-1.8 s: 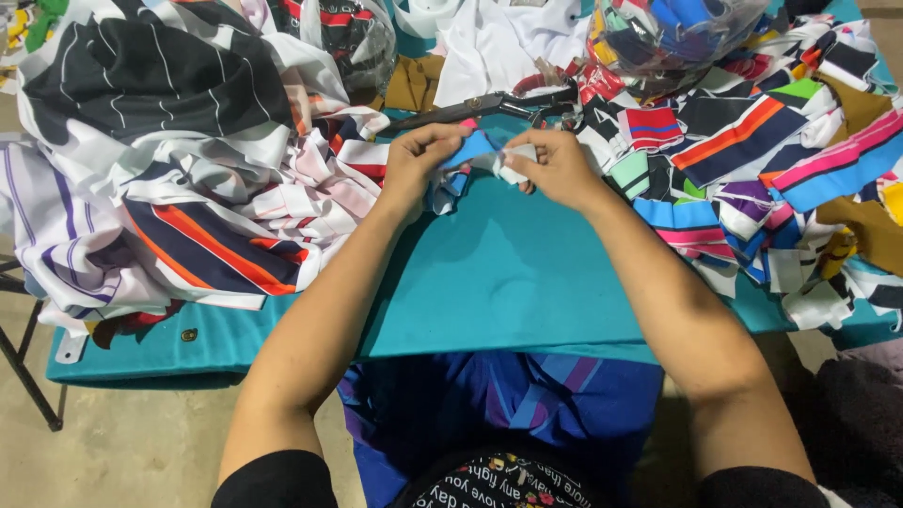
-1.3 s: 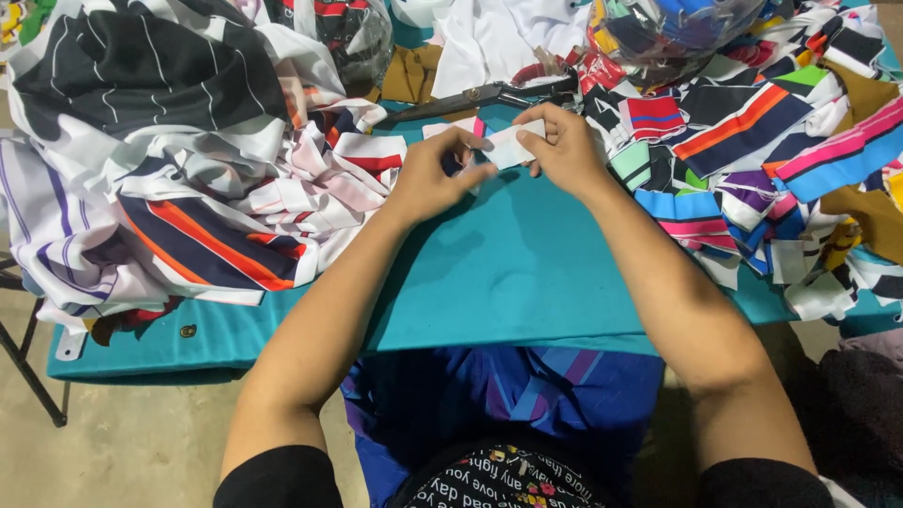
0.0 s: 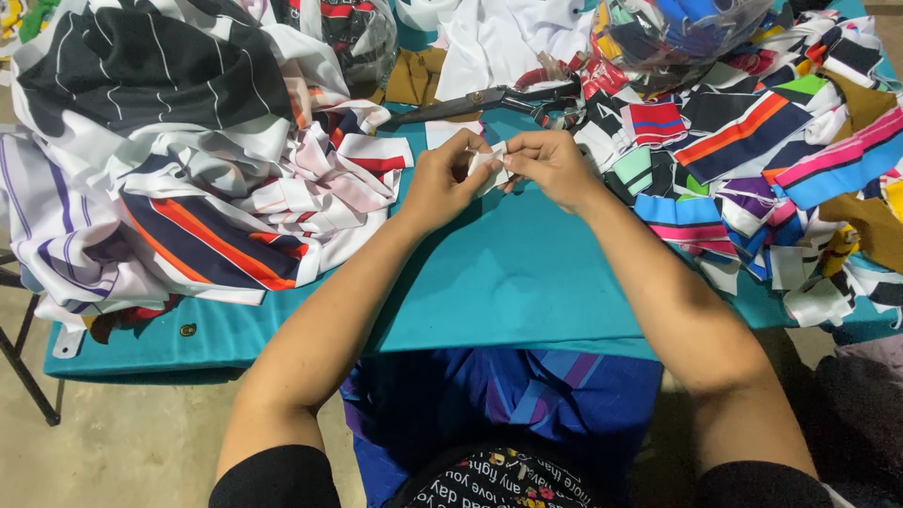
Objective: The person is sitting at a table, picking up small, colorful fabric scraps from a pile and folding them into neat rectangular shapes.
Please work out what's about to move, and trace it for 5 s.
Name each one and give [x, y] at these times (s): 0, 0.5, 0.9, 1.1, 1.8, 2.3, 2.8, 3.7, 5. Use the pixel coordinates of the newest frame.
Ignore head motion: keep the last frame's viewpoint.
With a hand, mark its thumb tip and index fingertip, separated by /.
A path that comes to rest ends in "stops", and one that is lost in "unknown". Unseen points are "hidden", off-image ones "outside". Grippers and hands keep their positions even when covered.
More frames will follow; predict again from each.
pink, blue and white striped fabric strip: [480, 162] [479, 162] [493, 149] [507, 138] [504, 141] [528, 228] [533, 264] [507, 273] [507, 273]
left hand: [493, 162]/[489, 157] [495, 163]/[483, 160] [491, 159]/[485, 156] [495, 161]/[485, 166] [347, 143]/[346, 164] [391, 223]/[365, 238] [371, 267]/[370, 267] [445, 270]/[445, 268] [581, 321]/[588, 305]
right hand: [500, 159]/[497, 159] [494, 156]/[496, 165] [536, 117]/[530, 127] [595, 84]/[586, 93] [695, 98]/[681, 102] [702, 213]/[693, 216] [711, 242]/[699, 252] [656, 309]/[661, 307] [726, 308]/[740, 290]

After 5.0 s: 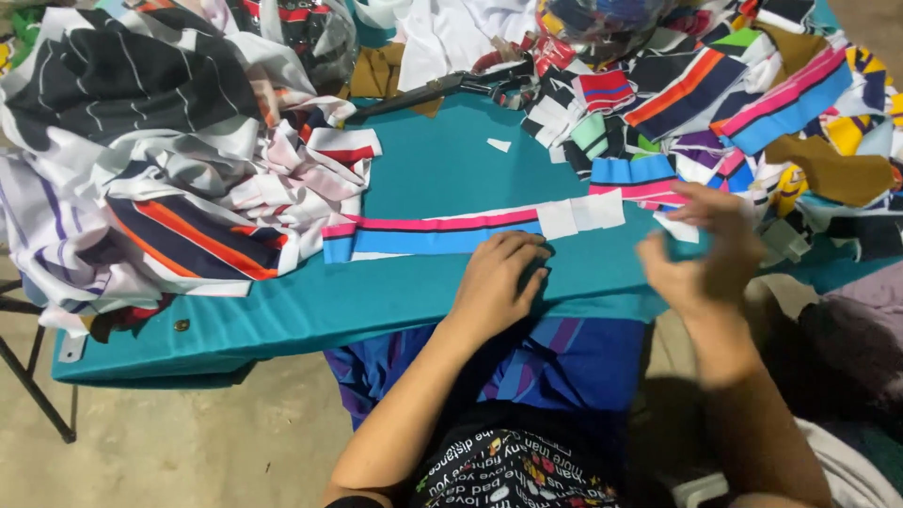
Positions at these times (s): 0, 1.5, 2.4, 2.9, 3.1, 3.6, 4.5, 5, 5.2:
left hand: [542, 270]/[548, 255] [621, 199]/[633, 179] [601, 205]/[615, 199] [600, 204]/[613, 198] [597, 204]/[610, 199] [601, 199]/[609, 191] [610, 195]/[623, 174] [607, 193]/[613, 171] [610, 191]/[612, 168]
right hand: [670, 239]/[679, 220] [632, 195]/[629, 190] [722, 209]/[741, 183] [702, 100]/[715, 61] [688, 17]/outside [664, 108]/[653, 118] [618, 192]/[618, 184] stops

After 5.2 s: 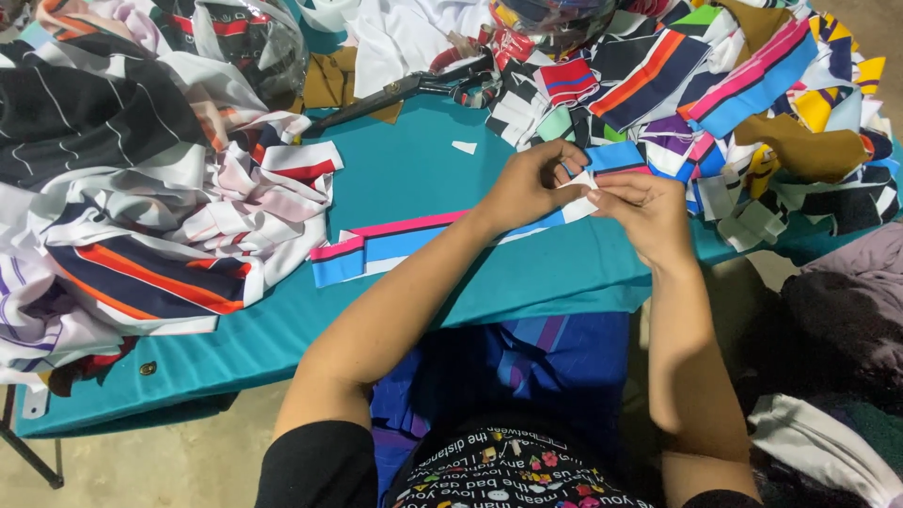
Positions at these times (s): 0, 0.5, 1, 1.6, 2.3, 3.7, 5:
pink, blue and white striped fabric strip: [446, 229] [447, 230] [510, 212] [493, 220] [487, 233] [492, 228] [395, 252]
left hand: [584, 188]/[584, 163] [584, 184]/[589, 184] [485, 222]/[476, 219] [350, 252]/[340, 253] [311, 281]/[310, 285] [336, 273]/[334, 266] [317, 274]/[310, 261]
right hand: [589, 193]/[593, 179] [585, 190]/[590, 179] [634, 169]/[639, 184] [638, 174]/[638, 188] [650, 173]/[644, 185] [648, 173]/[645, 173] [427, 213]/[432, 201]

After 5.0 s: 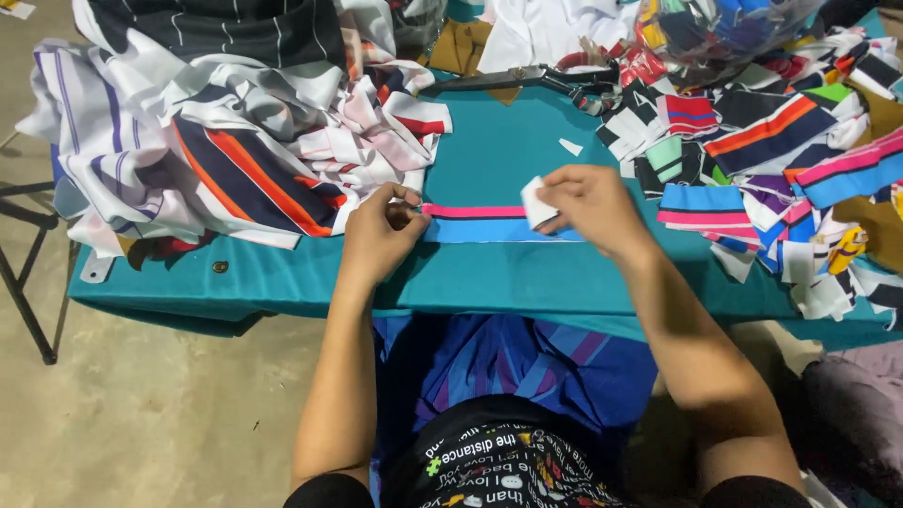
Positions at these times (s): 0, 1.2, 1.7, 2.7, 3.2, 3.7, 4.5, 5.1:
pink, blue and white striped fabric strip: [497, 222] [502, 224] [497, 229] [534, 175] [536, 178] [560, 169] [544, 166] [545, 165]
left hand: [420, 220]/[416, 206] [431, 217]/[423, 200] [430, 213]/[424, 210] [463, 200]/[463, 186] [524, 169]/[522, 155] [562, 222]/[572, 169] [505, 186]/[524, 177] [500, 211]/[529, 185]
right hand: [539, 194]/[542, 185] [486, 178]/[487, 187] [445, 220]/[438, 217] [597, 153]/[594, 146] [595, 148]/[589, 145] [600, 143]/[591, 141] [587, 115]/[581, 119] [586, 116]/[585, 116]

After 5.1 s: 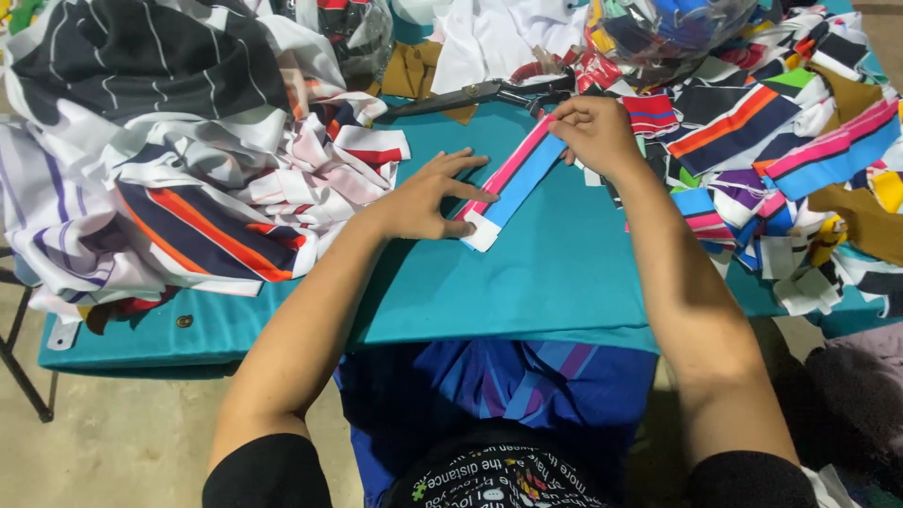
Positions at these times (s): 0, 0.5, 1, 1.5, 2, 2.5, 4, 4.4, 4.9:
pink, blue and white striped fabric strip: [514, 181] [513, 179] [502, 194] [474, 234] [483, 217] [479, 164] [491, 161] stops
left hand: [471, 233]/[499, 203] [484, 206]/[508, 191] [476, 196]/[488, 187] [458, 183]/[467, 178] [477, 191]/[475, 182] [463, 178]/[467, 168] [460, 169]/[452, 141] [464, 167]/[456, 159] [463, 160]/[462, 155]
right hand: [551, 125]/[549, 125] [557, 128]/[548, 119] [529, 142]/[524, 137] [474, 220]/[470, 217] [497, 188]/[504, 179] [507, 155]/[510, 147] [505, 159]/[502, 151] [510, 154]/[507, 137] [515, 149]/[520, 130]

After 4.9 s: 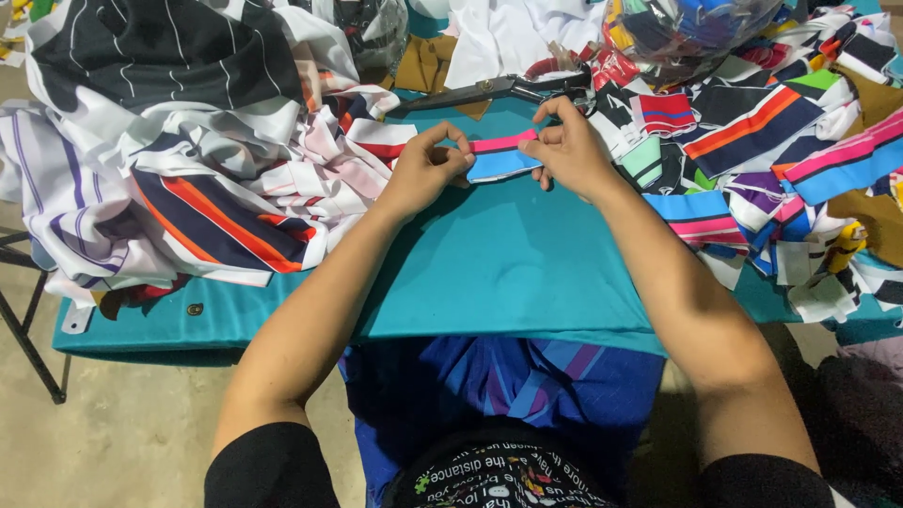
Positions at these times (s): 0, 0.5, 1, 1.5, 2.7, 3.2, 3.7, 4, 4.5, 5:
pink, blue and white striped fabric strip: [502, 157] [504, 160] [488, 174] [492, 170] [506, 175] [498, 161] [533, 126] [548, 115] [559, 118] outside
left hand: [475, 157]/[474, 151] [481, 169]/[487, 167] [484, 160]/[484, 168] [486, 172]/[490, 132] [497, 173]/[496, 154] [488, 165]/[492, 158] [527, 118]/[519, 130] [541, 107]/[535, 116] [527, 103]/[531, 110] [545, 121]/[540, 133]
right hand: [528, 146]/[533, 127] [529, 143]/[535, 121] [495, 162]/[484, 155] [502, 154]/[501, 129] [500, 166]/[501, 164] [500, 161]/[495, 154] [527, 130]/[526, 118] [552, 115]/[548, 106] [574, 120]/[576, 108] outside

